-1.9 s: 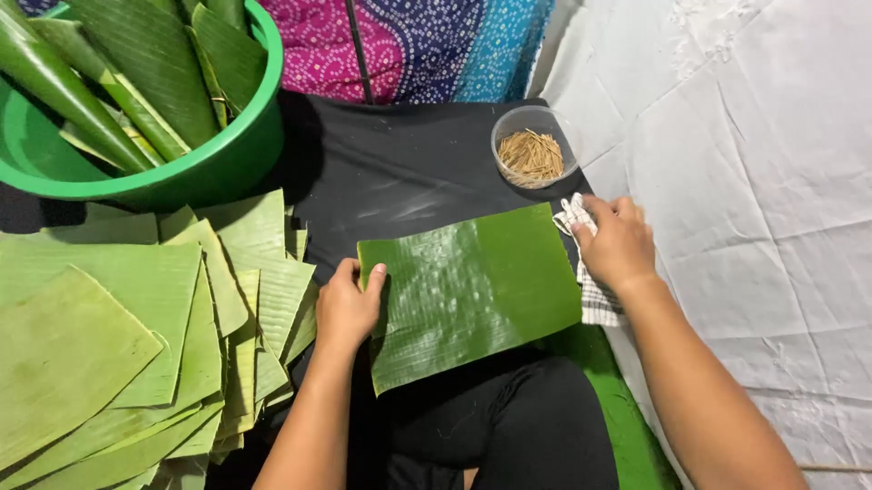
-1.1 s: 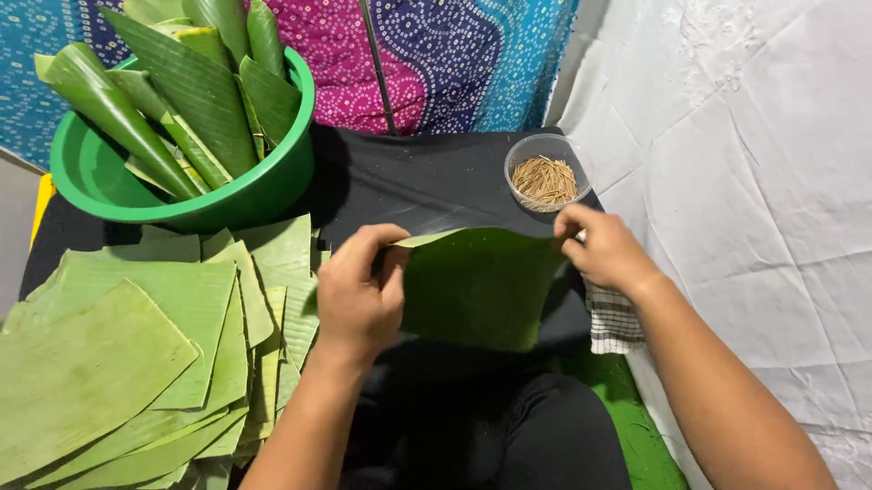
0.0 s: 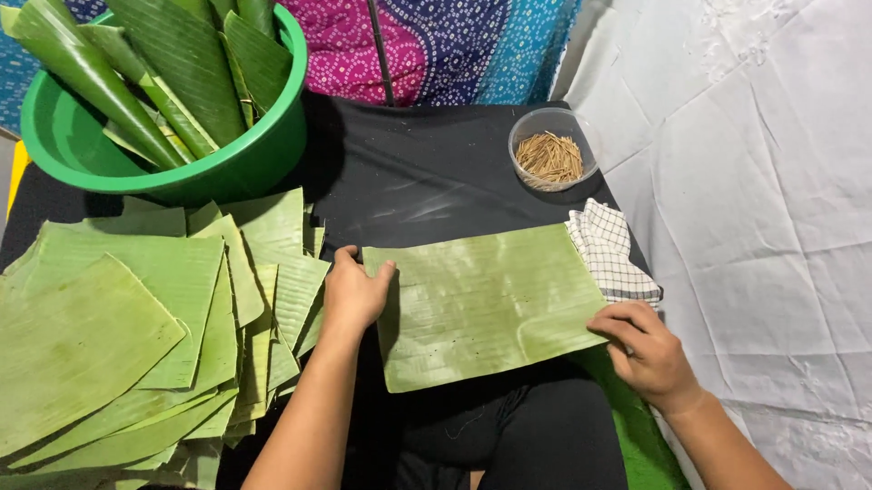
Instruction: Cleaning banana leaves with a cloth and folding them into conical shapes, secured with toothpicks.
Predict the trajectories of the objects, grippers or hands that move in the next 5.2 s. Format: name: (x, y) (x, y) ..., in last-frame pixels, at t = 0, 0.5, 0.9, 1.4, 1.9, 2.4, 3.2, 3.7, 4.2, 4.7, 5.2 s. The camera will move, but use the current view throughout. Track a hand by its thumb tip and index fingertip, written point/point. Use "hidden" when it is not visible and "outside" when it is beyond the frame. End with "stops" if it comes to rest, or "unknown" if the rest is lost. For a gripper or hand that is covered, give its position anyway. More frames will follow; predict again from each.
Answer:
glossy rectangular banana leaf: (484, 305) (486, 301) (476, 301) (476, 283) (470, 254) (493, 309) (507, 362) (516, 347) (492, 320) (443, 310) (439, 335)
left hand: (387, 266)/(349, 253) (404, 263)/(401, 254) (413, 277)/(398, 249) (433, 278)/(447, 261) (445, 293)/(448, 280) (444, 322)/(444, 319) (454, 332)/(474, 299) (405, 308)/(466, 311) (530, 416)/(457, 288) (467, 379)/(445, 297) (442, 414)/(469, 337)
right hand: (613, 344)/(592, 327) (597, 322)/(586, 320) (579, 306)/(574, 309) (541, 276)/(534, 272) (497, 212)/(490, 207) (555, 298)/(502, 278) (499, 309)/(520, 311) (499, 324)/(522, 327) (463, 258)/(478, 260) (485, 265)/(469, 222) (495, 324)/(479, 295)

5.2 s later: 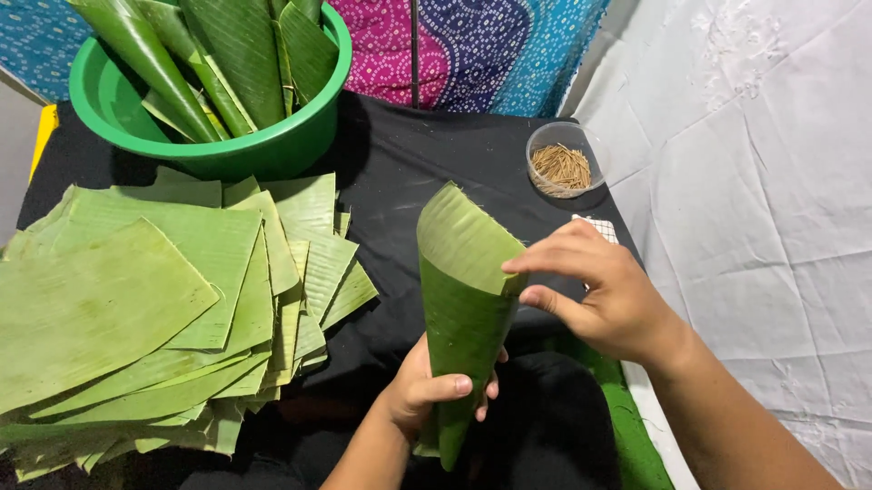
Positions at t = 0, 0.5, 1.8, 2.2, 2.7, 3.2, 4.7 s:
glossy rectangular banana leaf: (466, 313) (473, 309) (451, 282) (462, 295) (440, 298) (453, 283) (482, 259)
left hand: (464, 386)/(487, 321) (485, 377)/(476, 297) (483, 354)/(452, 295) (488, 375)/(476, 327) (483, 365)/(480, 340) (484, 353)/(487, 334) (505, 360)/(495, 318)
right hand: (523, 302)/(510, 275) (513, 312)/(515, 301) (471, 407)/(483, 343) (467, 428)/(446, 376) (466, 398)/(466, 338) (468, 391)/(461, 396) (495, 364)/(502, 319)

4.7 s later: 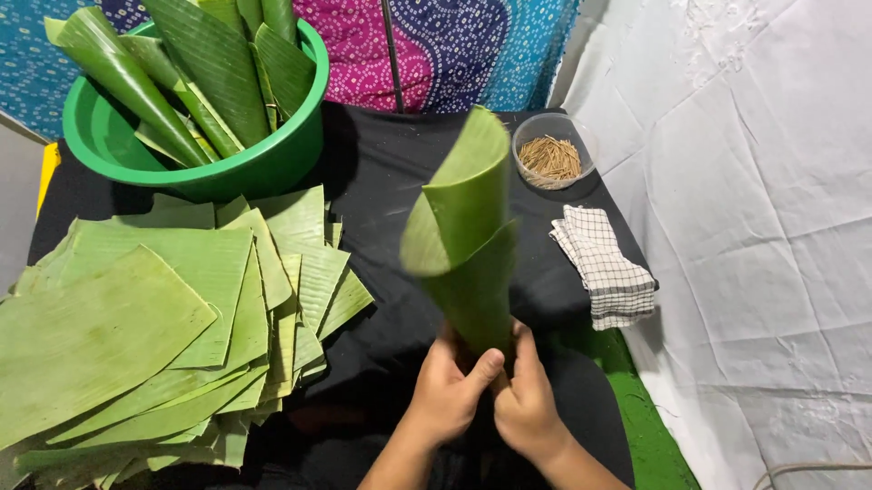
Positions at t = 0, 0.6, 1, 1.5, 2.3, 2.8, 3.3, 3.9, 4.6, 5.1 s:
glossy rectangular banana leaf: (470, 259) (445, 281) (515, 316) (506, 278) (495, 280) (506, 262) (509, 123) (500, 84) (481, 79) (425, 201)
wooden toothpick: hidden hidden hidden hidden hidden hidden hidden hidden (565, 130) (488, 309)
left hand: (497, 358)/(487, 317) (485, 364)/(479, 343) (487, 450)/(512, 419) (497, 371)/(474, 334) (505, 375)/(487, 324) (505, 379)/(511, 332) (522, 217)/(523, 183) (523, 170)/(522, 140) (519, 181)/(512, 146) (477, 312)/(467, 278)
right hand: (491, 363)/(494, 317) (485, 418)/(487, 326) (519, 383)/(468, 307) (476, 333)/(491, 279) (485, 327)/(499, 267) (499, 316)/(515, 259) (551, 137)/(543, 112) (552, 174)/(551, 181) (576, 151)/(570, 142) (505, 329)/(497, 314)

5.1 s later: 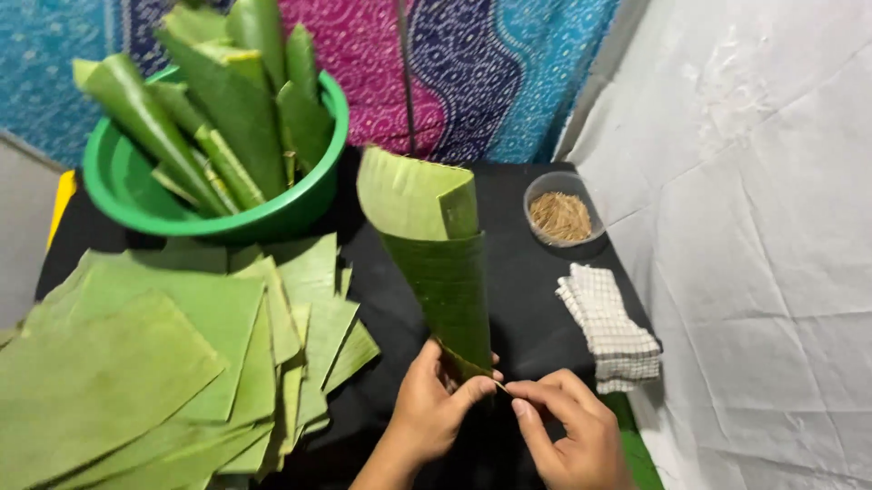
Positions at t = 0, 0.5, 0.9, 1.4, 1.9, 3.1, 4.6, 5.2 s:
glossy rectangular banana leaf: (439, 265) (431, 308) (435, 311) (413, 319) (416, 322) (402, 354) (432, 344) (431, 341)
wooden toothpick: (501, 387) (479, 424) (475, 427) (483, 436) (481, 441) (484, 465) hidden hidden
left hand: (490, 387)/(479, 348) (473, 436)/(468, 393) (465, 445)/(467, 405) (472, 456)/(469, 407) (474, 463)/(471, 413) (462, 487)/(468, 444) outside/(486, 442) outside/(486, 447)
right hand: (519, 410)/(511, 393) (495, 452)/(488, 429) (492, 454)/(484, 433) (496, 449)/(491, 443) (491, 459)/(487, 447) (490, 459)/(490, 469) (496, 467)/(494, 476) (499, 480)/(501, 480)

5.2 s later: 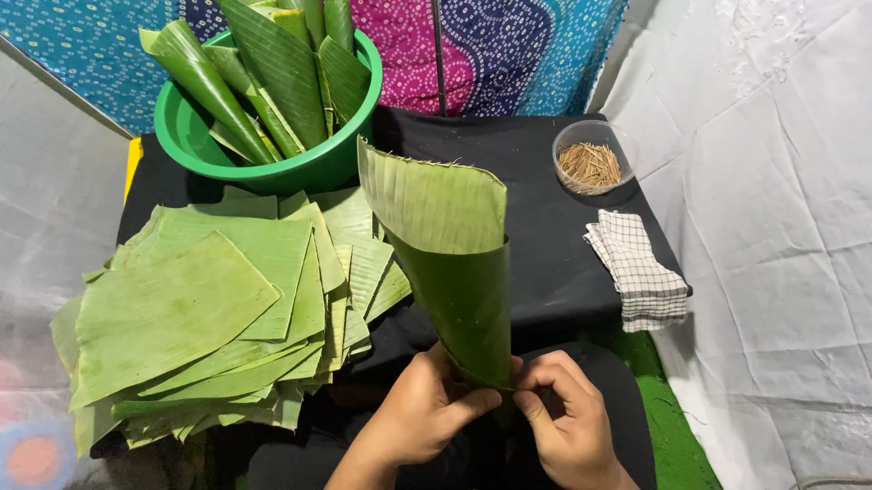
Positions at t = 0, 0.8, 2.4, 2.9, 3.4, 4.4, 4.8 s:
glossy rectangular banana leaf: (452, 272) (459, 273) (494, 321) (423, 292) (345, 240) (217, 83) (218, 86)
left hand: (492, 402)/(504, 363) (488, 404)/(506, 363) (494, 428)/(494, 353) unknown
right hand: (517, 399)/(519, 397) (515, 402)/(521, 398) (482, 402)/(507, 310) (439, 329)/(449, 241) (384, 280)/(384, 206) (252, 119)/(260, 70) (267, 124)/(273, 101)

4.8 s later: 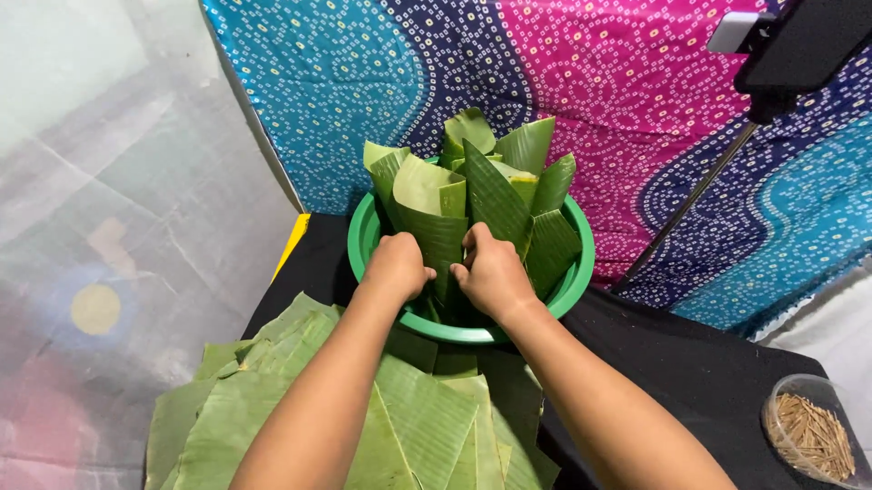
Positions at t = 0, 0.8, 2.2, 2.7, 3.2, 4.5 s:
pale squarish banana leaf: (243, 436) (243, 436) (306, 483) outside outside outside
left hand: (432, 277)/(406, 255) (395, 399)/(391, 377) (264, 470)/(230, 452) (234, 470)/(228, 476) outside/(521, 473) (582, 483)/(575, 489)
right hand: (456, 271)/(469, 250) (546, 396)/(551, 392) (429, 436)/(434, 425) (463, 429)/(463, 420) outside outside

